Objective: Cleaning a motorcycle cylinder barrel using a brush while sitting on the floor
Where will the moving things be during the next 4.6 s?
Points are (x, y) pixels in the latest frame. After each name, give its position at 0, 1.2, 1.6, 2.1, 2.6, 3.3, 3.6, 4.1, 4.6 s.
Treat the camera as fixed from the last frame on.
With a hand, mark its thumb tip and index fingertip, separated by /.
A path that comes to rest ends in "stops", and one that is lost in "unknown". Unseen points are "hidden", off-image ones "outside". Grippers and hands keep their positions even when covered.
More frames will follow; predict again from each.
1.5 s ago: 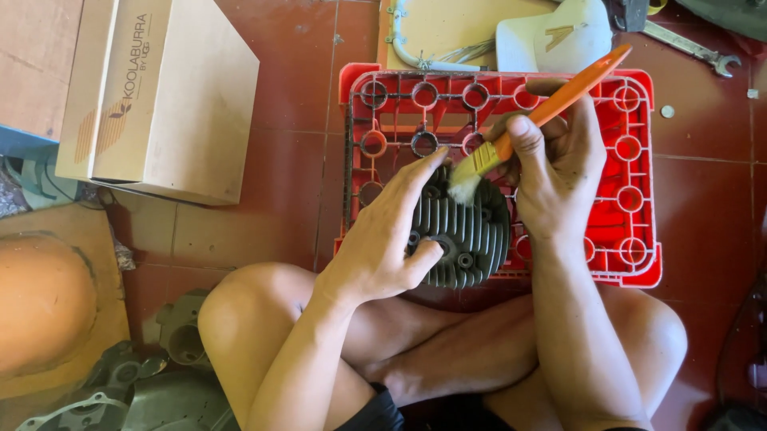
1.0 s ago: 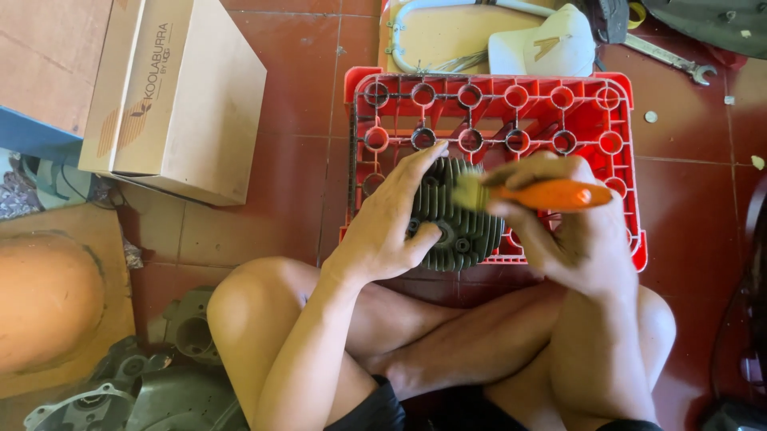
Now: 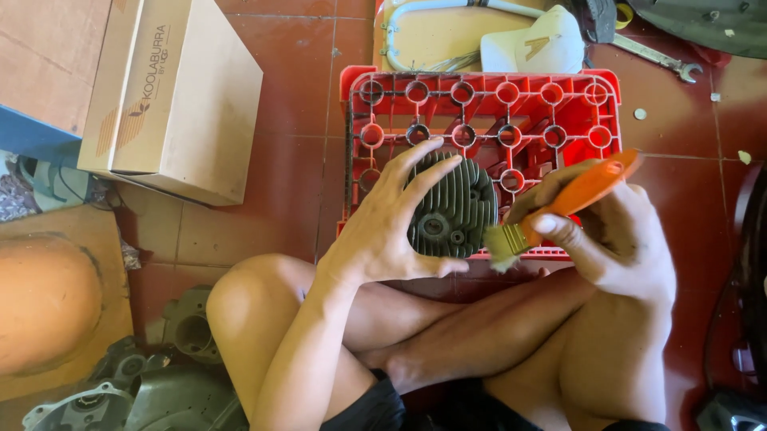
dark finned motorcycle cylinder head: (447, 206) (435, 180) (447, 171) stops
orange-handled paintbrush: (561, 206) (537, 200) (553, 202) (485, 211) (493, 206) (499, 211) (509, 219) (476, 255) (556, 235)
left hand: (461, 272)/(456, 159) (458, 247)/(434, 168) (449, 233)/(421, 127) (441, 230)/(428, 132) (439, 236)/(430, 130) (411, 213)/(433, 143) (411, 206)/(434, 137) (414, 207)/(436, 140) (449, 241)/(438, 135)
right hand: (537, 230)/(544, 202) (511, 215)/(529, 189) (520, 212)/(545, 190) (459, 226)/(473, 205) (473, 222)/(473, 207) (473, 227)/(493, 205) (482, 233)/(497, 215) (454, 260)/(459, 250) (526, 244)/(549, 217)

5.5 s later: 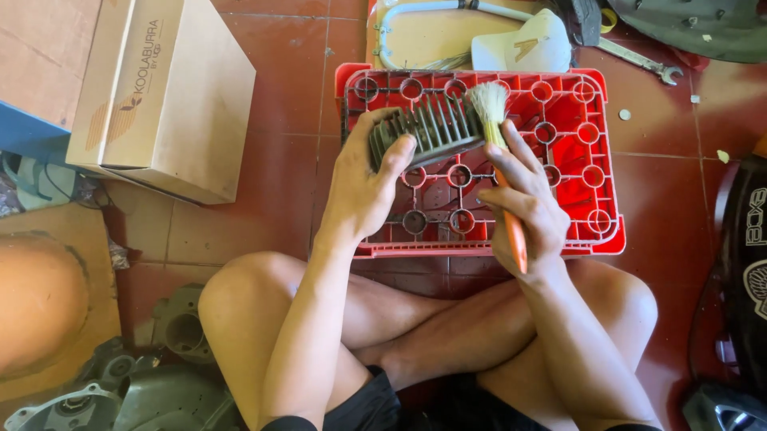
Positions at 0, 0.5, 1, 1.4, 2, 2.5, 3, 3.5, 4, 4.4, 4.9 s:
dark finned motorcycle cylinder head: (429, 131) (452, 133) (456, 146) (447, 140) (451, 139) (451, 138) (445, 135) stops
orange-handled paintbrush: (505, 177) (522, 178) (544, 182) (474, 231) (491, 207) (497, 207) (479, 207) (474, 213) (482, 215) (457, 212) (493, 193)
left hand: (407, 144)/(396, 116) (456, 170)/(439, 103) (455, 177)/(425, 116) (426, 151)/(407, 105) (416, 144)/(407, 103) (415, 142)/(407, 102) (408, 139)/(400, 99) stops
right hand: (476, 193)/(481, 194) (503, 190)/(505, 186) (537, 187)/(533, 194) (457, 226)/(454, 215) (475, 209)/(473, 199) (475, 203)/(477, 199) (455, 212)/(455, 197) (452, 208)/(457, 204) (462, 213)/(445, 209) (443, 206)/(431, 195) (468, 188)/(462, 177)

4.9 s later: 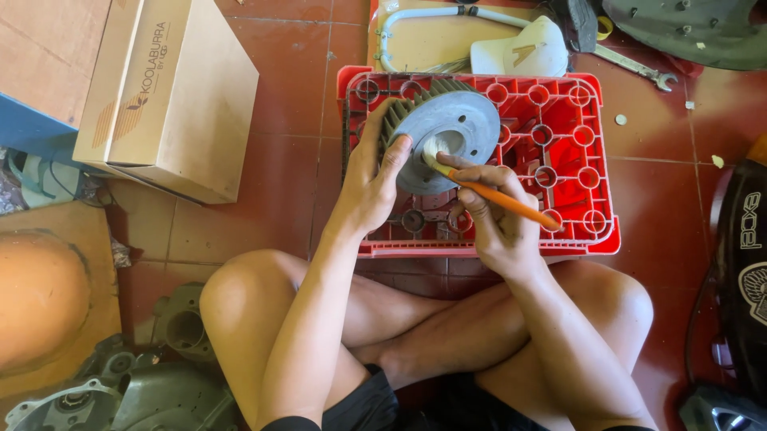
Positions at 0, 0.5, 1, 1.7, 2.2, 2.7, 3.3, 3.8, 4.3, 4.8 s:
dark finned motorcycle cylinder head: (441, 134) (443, 136) (443, 138) (444, 140) (441, 129) (437, 130) (439, 134) (455, 145) (470, 173) (468, 185)
orange-handled paintbrush: (489, 192) (485, 193) (490, 184) (537, 180) (461, 218) (499, 181) (581, 163) (583, 198) (552, 179) (516, 179)
left hand: (406, 138)/(397, 99) (405, 137)/(398, 100) (408, 142)/(400, 101) (418, 149)/(408, 100) (401, 140)/(402, 101) (432, 161)/(401, 104) (440, 176)/(416, 112) (462, 194)/(459, 148) (455, 226)/(497, 194) (464, 258)/(418, 144)
right hand: (464, 187)/(458, 176) (463, 190)/(462, 184) (467, 182)/(469, 172) (510, 172)/(517, 163) (436, 212)/(433, 203) (477, 172)/(476, 163) (580, 150)/(579, 151) (560, 185)/(578, 178) (520, 181)/(526, 146) (486, 200)/(512, 143)

